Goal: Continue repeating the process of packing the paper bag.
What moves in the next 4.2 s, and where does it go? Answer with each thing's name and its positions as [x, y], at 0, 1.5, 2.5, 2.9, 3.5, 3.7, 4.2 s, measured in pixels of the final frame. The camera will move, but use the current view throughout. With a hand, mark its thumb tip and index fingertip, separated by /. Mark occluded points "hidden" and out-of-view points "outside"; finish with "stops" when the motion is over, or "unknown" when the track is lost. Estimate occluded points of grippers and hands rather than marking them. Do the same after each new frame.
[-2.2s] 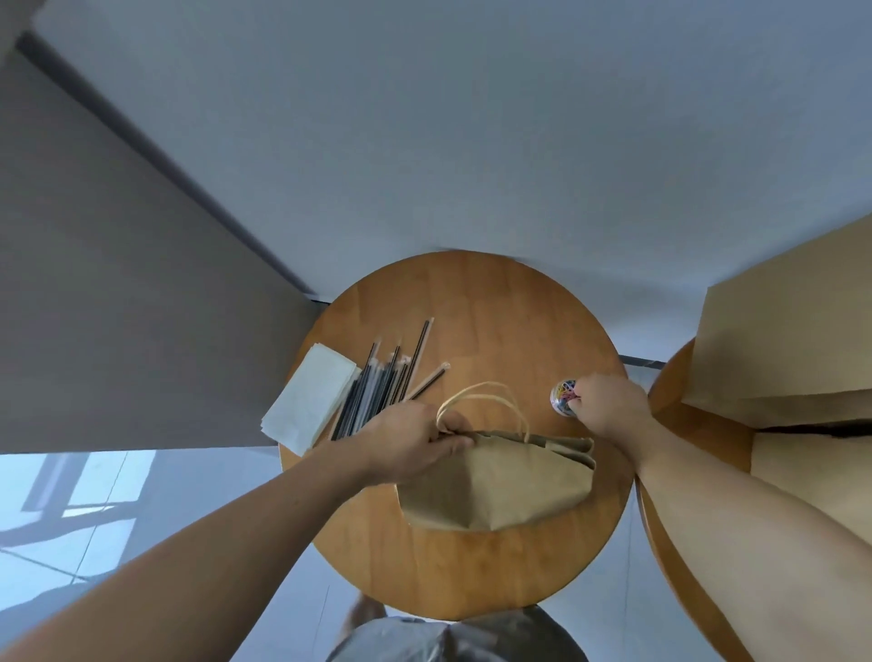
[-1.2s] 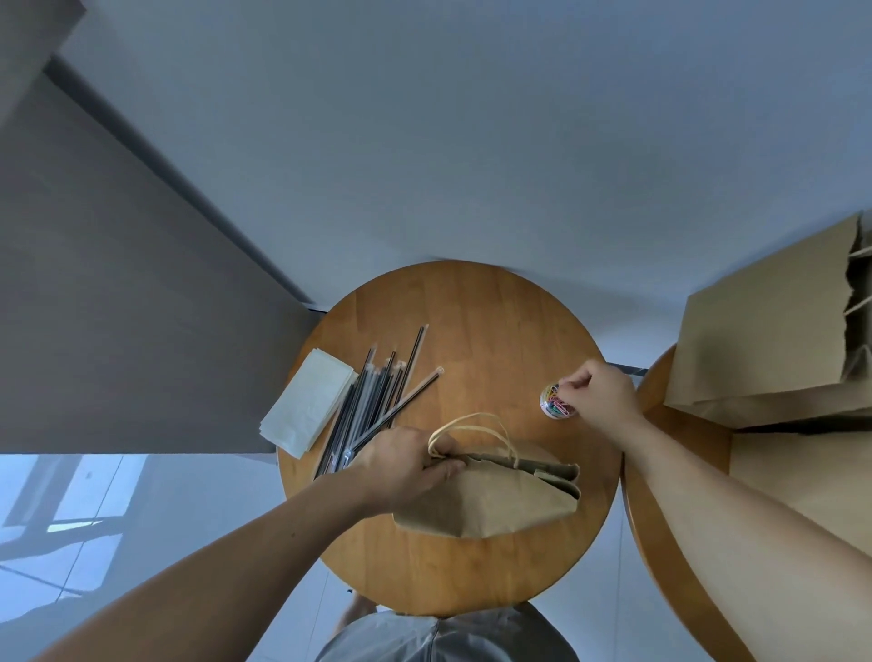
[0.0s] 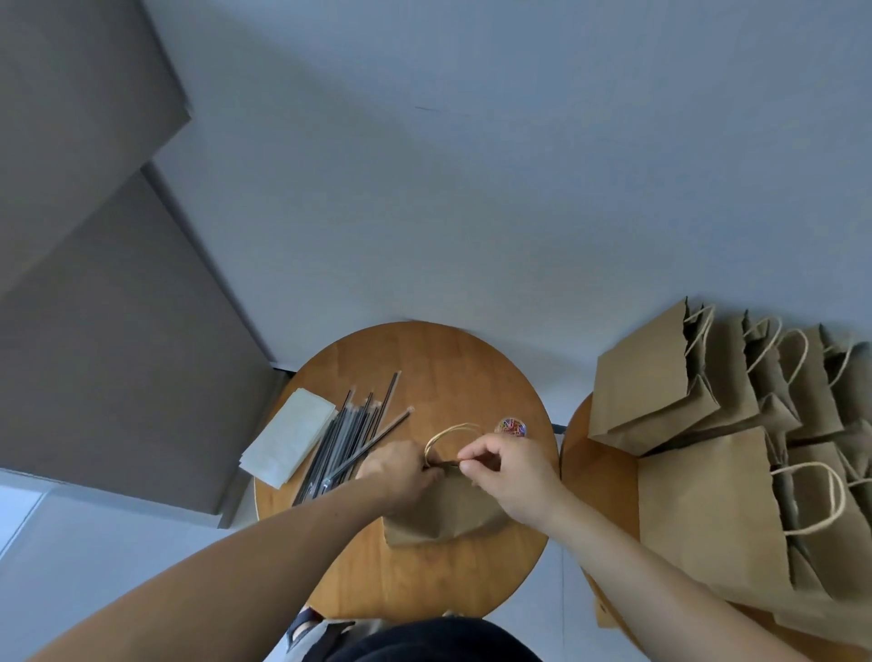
brown paper bag: [443, 505] [449, 502] [449, 510] [445, 516] [453, 513] [455, 509] [389, 471]
small paper clip: [455, 464] hidden hidden hidden hidden hidden [376, 422]
left hand: [440, 463]/[438, 466] [444, 456]/[437, 459] [445, 470]/[435, 472] [446, 471]/[438, 474] [404, 502]/[406, 485] [397, 498]/[397, 490] [310, 437]/[312, 453]
right hand: [464, 459]/[458, 458] [458, 441]/[456, 444] [457, 465]/[452, 453] [456, 470]/[448, 452] [503, 498]/[497, 470] [502, 487]/[501, 471] [456, 403]/[465, 400]

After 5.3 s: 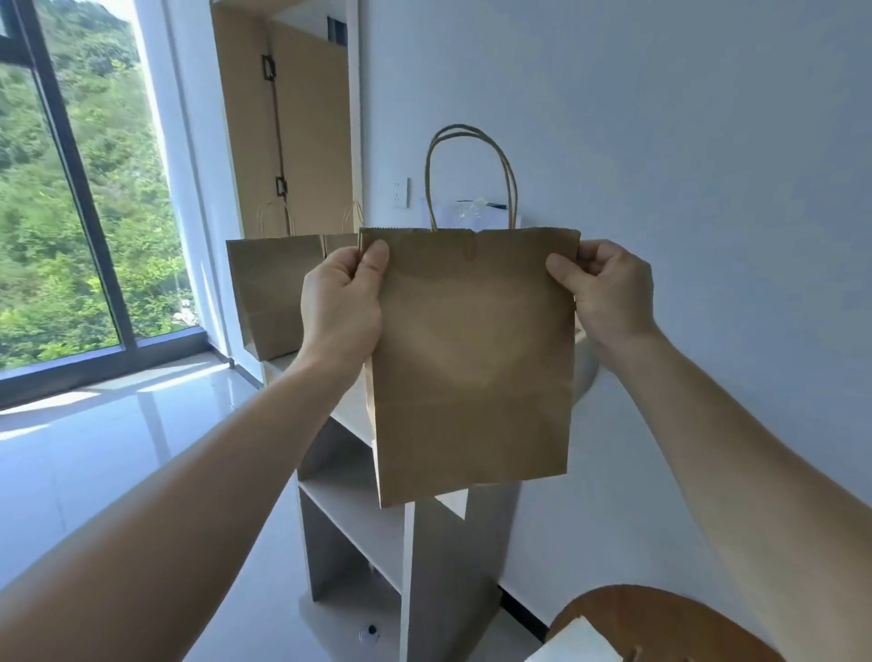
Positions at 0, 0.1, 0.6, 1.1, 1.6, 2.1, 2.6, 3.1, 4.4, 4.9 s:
brown paper bag: [470, 362] [440, 332] [353, 289] [373, 307] [391, 308] [398, 309] [387, 294] [387, 294] hidden hidden
small paper clip: [469, 248] [435, 226] [345, 205] [364, 239] [377, 243] [385, 248] [384, 247] [384, 247] hidden hidden
left hand: [376, 239]/[370, 288] [347, 218]/[351, 259] [284, 200]/[286, 232] [330, 244]/[319, 264] [351, 253]/[335, 261] [358, 257]/[360, 248] [421, 268]/[419, 243] [572, 363]/[572, 331] outside outside
right hand: [548, 256]/[558, 253] [509, 235]/[518, 230] [400, 212]/[401, 210] [401, 243]/[395, 241] [410, 245]/[405, 244] [416, 246]/[424, 243] [441, 269]/[459, 257] [604, 371]/[634, 357] outside outside

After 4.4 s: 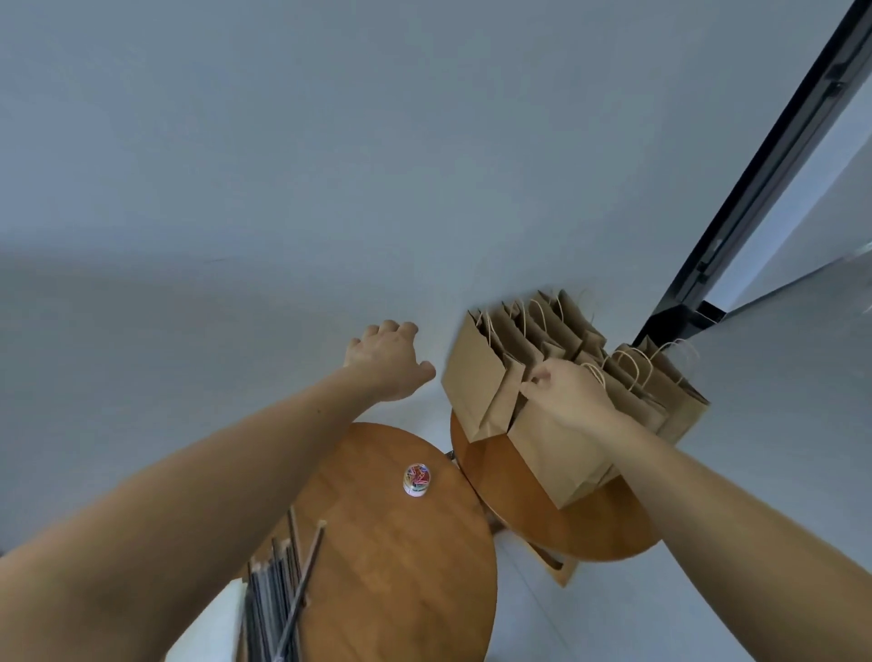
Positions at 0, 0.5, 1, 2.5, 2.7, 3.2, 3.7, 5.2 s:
brown paper bag: [559, 450] [582, 427] [585, 434] [386, 562] [387, 561] [384, 562] [391, 547] [388, 570]
left hand: [429, 362]/[410, 325] [499, 380]/[475, 351] [498, 395]/[476, 367] [411, 559]/[375, 555] [401, 572]/[371, 566] [395, 574]/[374, 582] [352, 574]/[354, 592] [113, 429]/[47, 379]
right hand: [525, 381]/[538, 388] [603, 418]/[624, 406] [606, 415]/[614, 429] [403, 554]/[408, 534] [391, 561]/[397, 532] [379, 519]/[393, 514] [422, 527]/[427, 535] [227, 407]/[227, 369]

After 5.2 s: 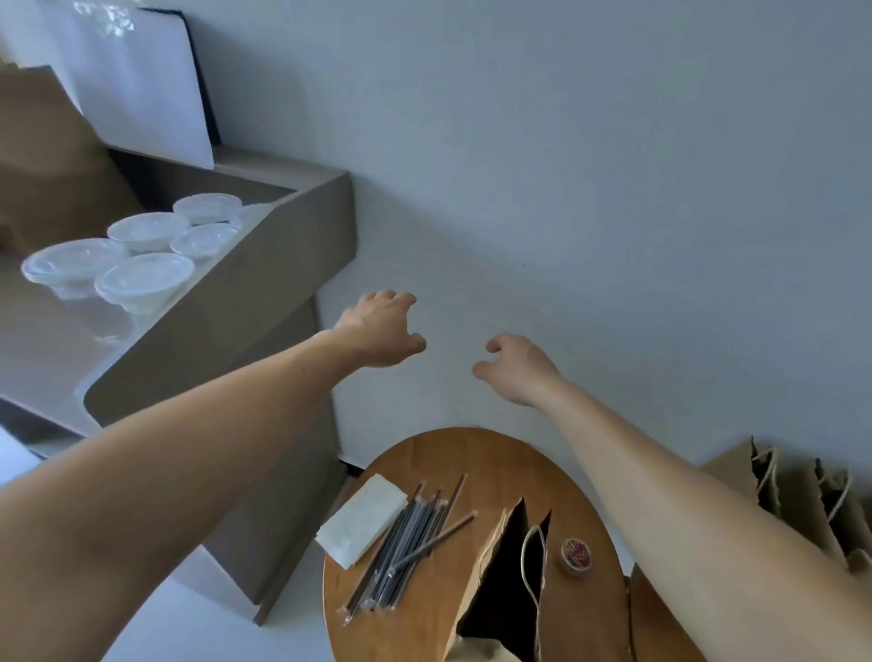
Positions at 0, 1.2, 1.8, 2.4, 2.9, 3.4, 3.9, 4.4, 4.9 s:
brown paper bag: [501, 587] [501, 587] [501, 587] [501, 587] [501, 587] [513, 616] [524, 605] [511, 598] [514, 593]
lidded clear plastic cup: [144, 287] [115, 304] [96, 241] [417, 305] [540, 452] [540, 484] [520, 572] [486, 595] [491, 592]
left hand: [418, 335]/[409, 292] [63, 243]/[52, 200] [77, 194]/[62, 145] [378, 270]/[381, 229] [481, 460]/[484, 422] [506, 570]/[489, 568] [476, 558]/[472, 577] [455, 566]/[455, 561] [474, 565]/[464, 579]
right hand: [476, 364]/[490, 342] [114, 331]/[151, 278] [78, 243]/[138, 184] [398, 307]/[448, 246] [520, 463]/[553, 407] [520, 522]/[541, 446] [504, 604]/[518, 533] [475, 619]/[497, 561] [476, 625]/[491, 576]

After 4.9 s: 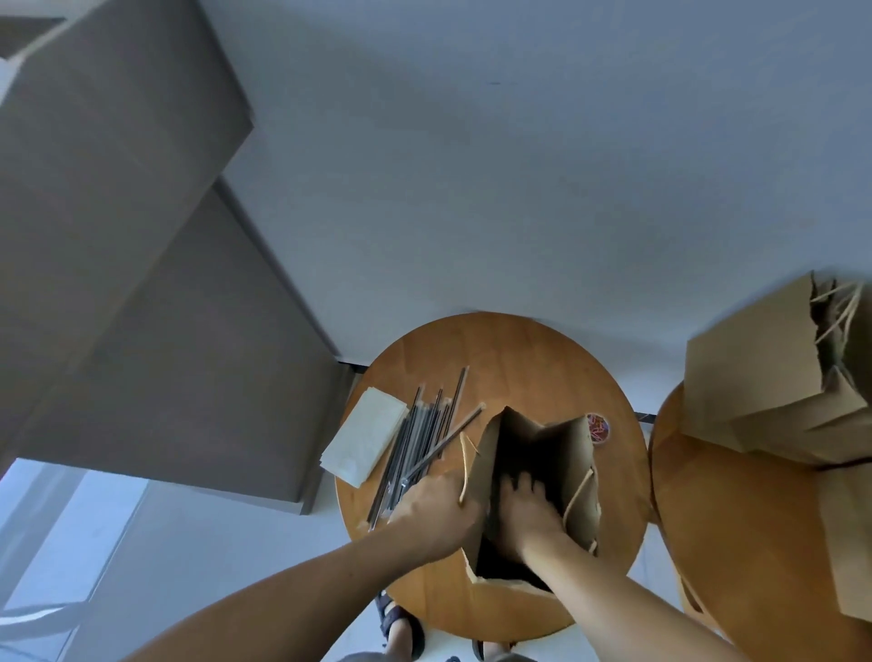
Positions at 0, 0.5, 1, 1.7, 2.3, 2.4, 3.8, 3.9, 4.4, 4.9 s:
white paper napkin: [364, 435] [364, 435] [364, 435] [367, 430] [370, 427] [381, 427] [364, 405] [371, 404] [386, 410] [448, 388]
wrapped black straw: [444, 442] [444, 442] [444, 442] [444, 442] [444, 442] [444, 442] [368, 406] [372, 404] [377, 415] [443, 390]
left hand: [479, 493]/[471, 504] [453, 470]/[468, 407] [348, 414]/[352, 382] [333, 430]/[329, 412] [333, 428]/[331, 413] [338, 422]/[337, 412] [350, 397]/[361, 386] [355, 399]/[364, 400] [394, 407]/[390, 400] [457, 384]/[461, 369]
right hand: [493, 528]/[502, 475] [515, 447]/[521, 443] [402, 410]/[403, 417] [365, 433]/[379, 451] [383, 430]/[389, 442] [380, 421]/[378, 435] [366, 428]/[367, 431] [370, 426]/[372, 432] [384, 425]/[388, 433] [442, 396]/[452, 377]

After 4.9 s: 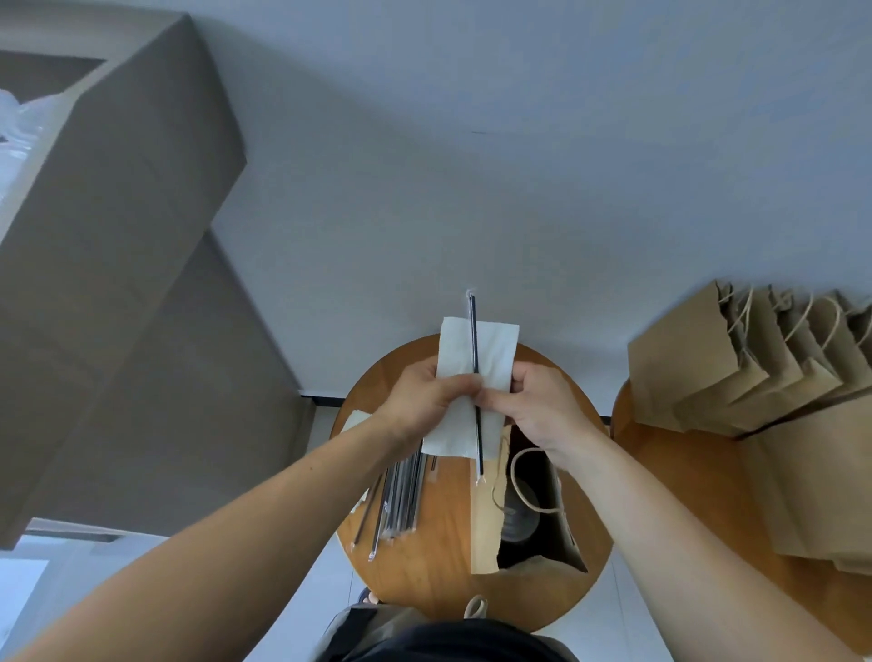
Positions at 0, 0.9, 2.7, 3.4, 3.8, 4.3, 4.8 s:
brown paper bag: [525, 508] [523, 506] [526, 490] [521, 501] [518, 503] [513, 476] [507, 465]
white paper napkin: [471, 386] [537, 374] [510, 504] [535, 514] stops
wrapped black straw: [476, 385] [541, 379] [503, 481] [536, 530] [536, 530] hidden hidden
left hand: [481, 381]/[478, 370] [497, 496]/[483, 525] [484, 510]/[485, 530] [527, 536]/[505, 475] [550, 571]/[511, 521] [525, 500]/[510, 516] [514, 489]/[492, 511]
right hand: [469, 393]/[473, 377] [540, 385]/[546, 387] [517, 488]/[527, 460] [568, 419]/[552, 454] [543, 463]/[543, 474] [536, 546]/[532, 481] [508, 531]/[543, 487]

